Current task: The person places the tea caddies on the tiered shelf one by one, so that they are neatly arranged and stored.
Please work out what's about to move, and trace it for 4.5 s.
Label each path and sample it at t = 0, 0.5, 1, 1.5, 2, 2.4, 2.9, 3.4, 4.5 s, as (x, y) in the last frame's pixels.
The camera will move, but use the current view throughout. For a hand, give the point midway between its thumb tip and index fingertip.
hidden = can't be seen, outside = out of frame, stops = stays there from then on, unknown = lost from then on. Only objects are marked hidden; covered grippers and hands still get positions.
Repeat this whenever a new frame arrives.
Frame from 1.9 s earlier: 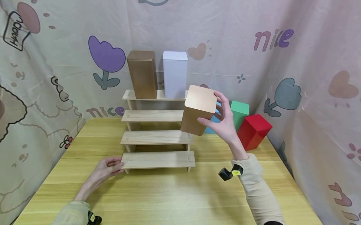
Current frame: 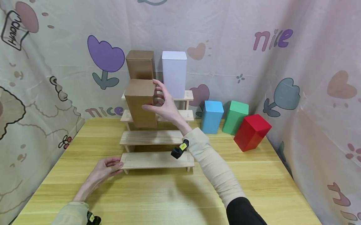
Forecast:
right hand: (144, 92) (142, 89) (141, 88) (140, 87) (140, 86) (140, 87) (140, 87) (141, 86) (150, 96)

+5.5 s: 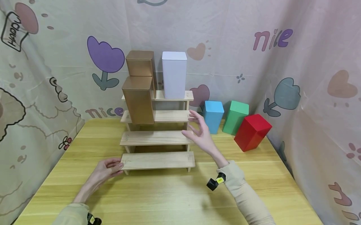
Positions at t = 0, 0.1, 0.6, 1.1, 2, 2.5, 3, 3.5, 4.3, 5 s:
right hand: (183, 121) (187, 123) (204, 131) (224, 136) (256, 137) (260, 135) (261, 132) stops

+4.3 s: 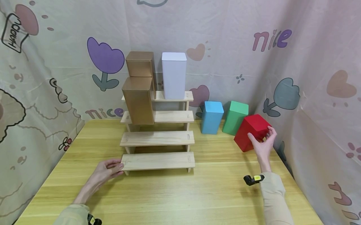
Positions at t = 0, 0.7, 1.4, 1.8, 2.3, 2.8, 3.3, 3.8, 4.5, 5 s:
red tea caddy: (252, 133) (252, 133) (250, 132) (248, 130) (245, 125) (238, 119) (230, 113) (219, 108) (201, 104) (188, 101)
right hand: (259, 130) (259, 130) (257, 129) (257, 127) (255, 122) (247, 117) (239, 111) (228, 104) (209, 97) (195, 93)

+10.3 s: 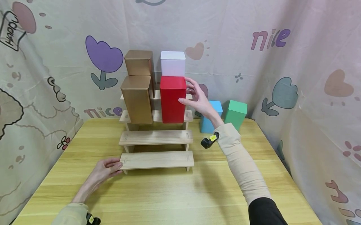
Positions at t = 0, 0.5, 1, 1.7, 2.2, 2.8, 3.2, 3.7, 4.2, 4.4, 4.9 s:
right hand: (179, 88) (192, 90) (205, 98) (210, 105) (210, 108) (209, 114) (211, 114) (214, 114) stops

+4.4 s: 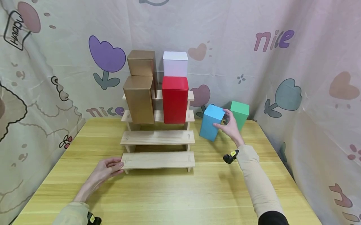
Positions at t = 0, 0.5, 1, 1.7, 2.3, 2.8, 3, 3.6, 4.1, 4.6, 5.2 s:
blue tea caddy: (212, 122) (212, 123) (213, 122) (213, 120) (212, 120) (204, 124) (199, 126) (177, 135) (163, 140) (152, 145) (146, 147)
right hand: (217, 116) (217, 115) (218, 115) (220, 112) (219, 112) (211, 116) (205, 119) (182, 128) (167, 133) (156, 140) (150, 141)

